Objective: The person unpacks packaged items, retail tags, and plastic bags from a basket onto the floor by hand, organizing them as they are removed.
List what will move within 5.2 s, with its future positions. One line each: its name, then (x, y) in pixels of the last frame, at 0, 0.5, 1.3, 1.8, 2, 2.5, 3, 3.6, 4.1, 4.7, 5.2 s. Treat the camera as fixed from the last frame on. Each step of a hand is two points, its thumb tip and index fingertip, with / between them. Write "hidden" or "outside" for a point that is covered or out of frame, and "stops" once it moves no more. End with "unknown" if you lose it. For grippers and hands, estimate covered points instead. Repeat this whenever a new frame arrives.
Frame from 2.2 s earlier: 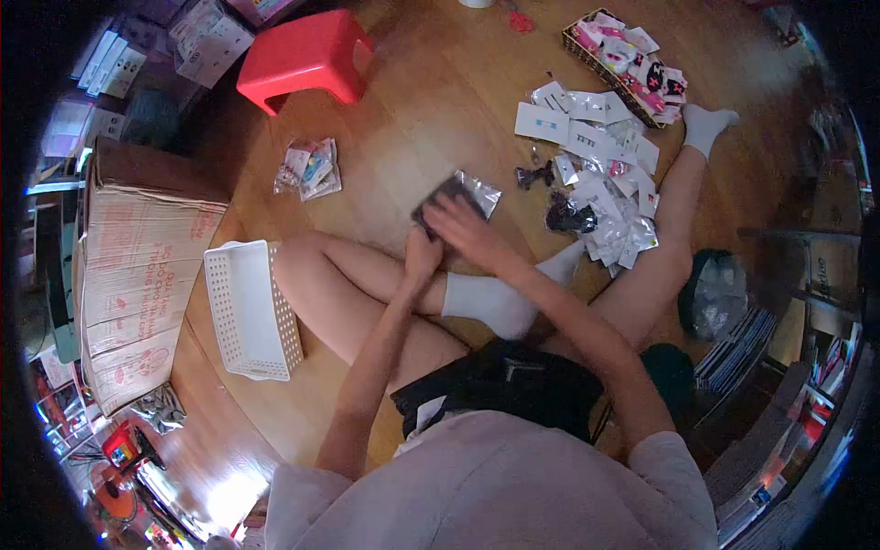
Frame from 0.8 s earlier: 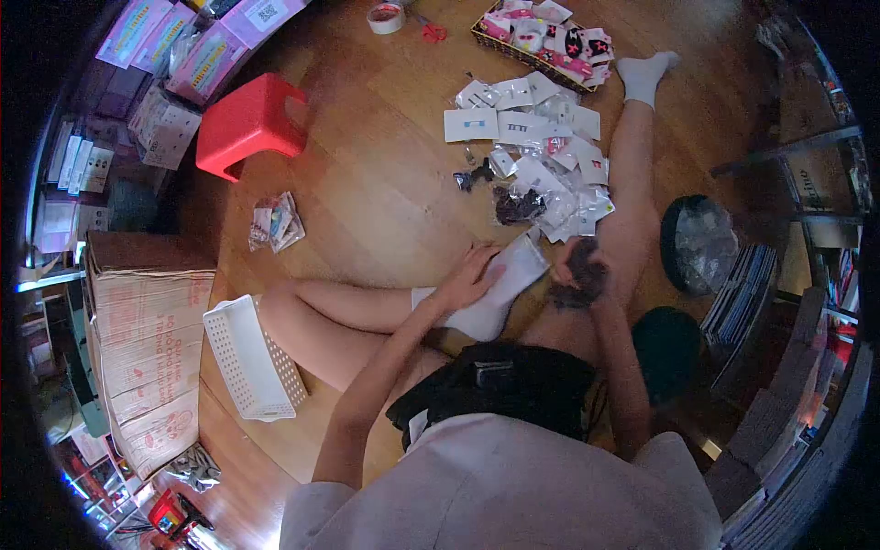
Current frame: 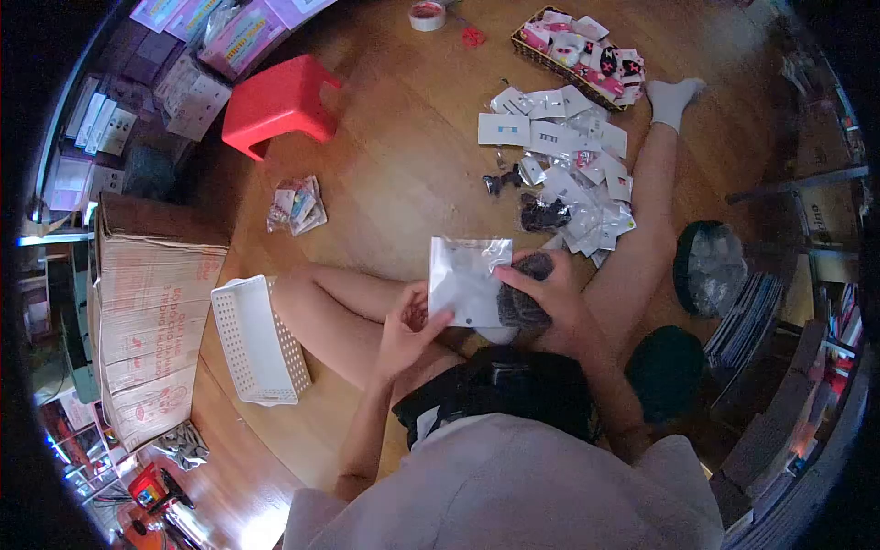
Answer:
dark grey cleaning cloth: (525, 289) (518, 302) (517, 301) (519, 301) (511, 307) (518, 310) (516, 319) (514, 316) (520, 293) (548, 275) (533, 262)
white-backed plastic packet with dark hair accessory: (469, 282) (468, 300) (476, 303) (476, 302) (466, 307) (467, 309) (470, 317) (468, 300) (290, 210) (286, 205) (280, 201)
left hand: (447, 312)/(443, 286) (451, 290)/(442, 268) (454, 300)/(452, 281) (451, 294)/(450, 262) (437, 293)/(432, 264) (450, 296)/(447, 258) (449, 306)/(455, 289) (442, 293)/(445, 278) (279, 233)/(273, 221) (292, 205)/(277, 189) (290, 218)/(283, 205)
right hand: (498, 277)/(504, 269) (493, 292)/(500, 277) (492, 291)/(500, 284) (494, 297)/(502, 282) (486, 313)/(493, 296) (496, 322)/(500, 299) (488, 310)/(492, 302) (490, 309)/(497, 296) (500, 272)/(497, 261) (531, 245)/(531, 239) (511, 145)/(515, 134)

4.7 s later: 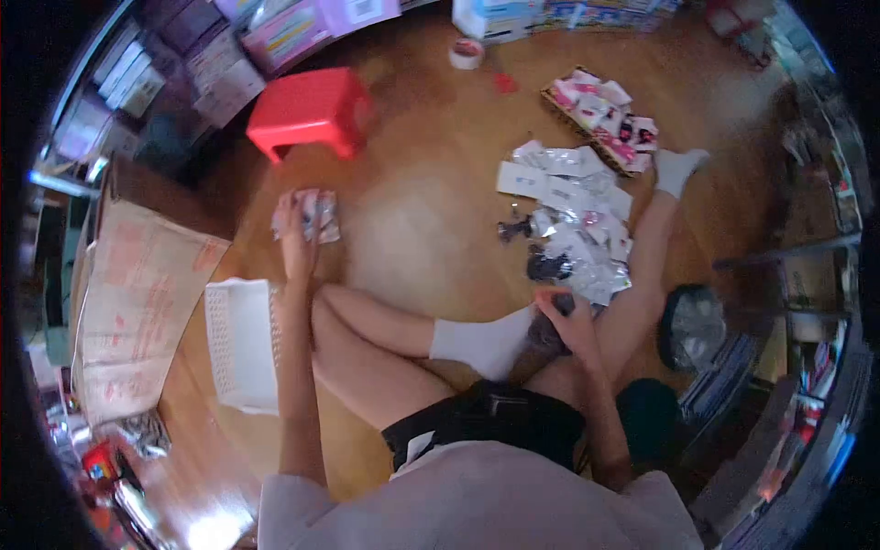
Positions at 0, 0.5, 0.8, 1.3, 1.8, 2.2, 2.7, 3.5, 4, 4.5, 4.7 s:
dark grey cleaning cloth: (551, 323) (542, 311) (536, 302) (506, 266) (505, 272) (525, 273) (497, 275) (551, 343) (483, 301) (479, 277) (531, 234)
white card with blue flower hair clips: (523, 180) (523, 179) (487, 261) (469, 299) (470, 324) (451, 314) (469, 330) (485, 322) (477, 274) (459, 300) (495, 321)
left hand: (313, 218)/(301, 198) (310, 230)/(306, 215) (416, 276)/(415, 248) (445, 295)/(467, 279) (439, 296)/(445, 259) (414, 292)/(423, 251) (437, 305)/(447, 274) (457, 304)/(464, 283) (436, 289)/(458, 253) (439, 307)/(454, 262) (473, 336)/(471, 285)
right hand: (541, 294)/(540, 289) (529, 197)/(533, 187) (519, 275)/(520, 270) (501, 298)/(504, 252) (493, 330)/(484, 284) (518, 315)/(511, 274) (491, 323)/(483, 284) (529, 331)/(524, 318) (459, 343)/(470, 291) (475, 290)/(501, 243) (528, 236)/(531, 217)

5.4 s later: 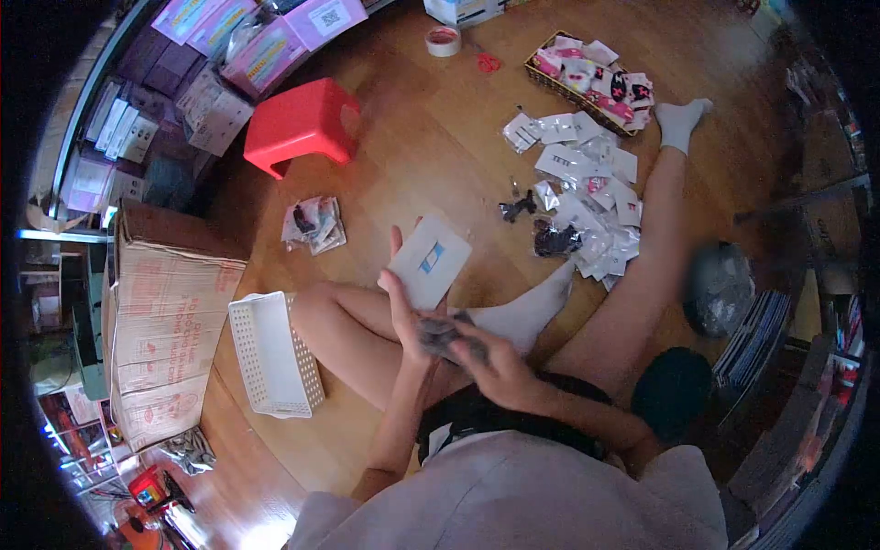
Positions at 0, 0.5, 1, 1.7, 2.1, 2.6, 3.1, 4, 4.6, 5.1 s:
dark grey cleaning cloth: (448, 335) (544, 327) (522, 341) (521, 341) (523, 342) (539, 299) (519, 301) (523, 289) (539, 309) (518, 347)
white card with blue flower hair clips: (430, 261) (494, 324) (476, 290) (472, 309) (473, 303) (461, 305) (466, 315) (460, 290) (286, 244) (297, 222)
left hand: (387, 271)/(399, 232) (494, 368)/(429, 292) (485, 326)/(401, 257) (464, 343)/(439, 263) (460, 343)/(435, 270) (452, 314)/(433, 266) (461, 326)/(448, 276) (454, 314)/(438, 274) (281, 250)/(274, 246) (281, 228)/(278, 242)
right hand: (453, 342)/(446, 307) (523, 306)/(506, 282) (503, 322)/(517, 253) (501, 334)/(505, 270) (499, 327)/(508, 272) (515, 304)/(514, 272) (494, 308)/(499, 295) (495, 286)/(500, 280) (517, 288)/(515, 277) (493, 354)/(485, 339)

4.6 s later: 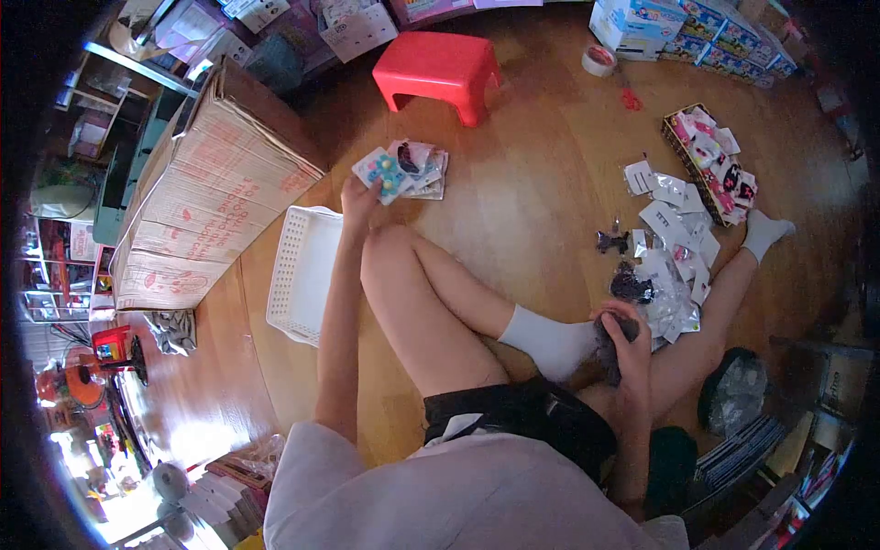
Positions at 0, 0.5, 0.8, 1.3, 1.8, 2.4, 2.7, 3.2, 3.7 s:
dark grey cleaning cloth: (613, 342) (598, 369) (472, 470) (446, 479) (450, 482) (496, 467) (669, 300) (666, 305) (692, 305)
white card with blue flower hair clips: (384, 175) (400, 159) stops
clear bag of black hair accessories: (631, 286) (631, 286) (631, 286) (631, 286) (631, 286) (631, 286) (631, 286) (631, 286) (567, 306)
small white plastic packet: hidden hidden hidden hidden hidden hidden hidden (658, 290) (664, 257)
left hand: (379, 178)/(372, 171) (385, 157)/(373, 169) (371, 165)/(371, 172) (369, 166)/(372, 170) (368, 172)/(375, 177) (364, 171)/(373, 175) (362, 173)/(365, 172) (443, 196)/(432, 179) (608, 316)/(616, 296)
right hand: (604, 316)/(604, 305) (574, 367)/(571, 350) (436, 547)/(419, 539) (423, 536)/(404, 527) (430, 535)/(404, 526) (460, 533)/(425, 527) (660, 294)/(673, 273) (660, 310)/(670, 292) (677, 287)/(691, 261)

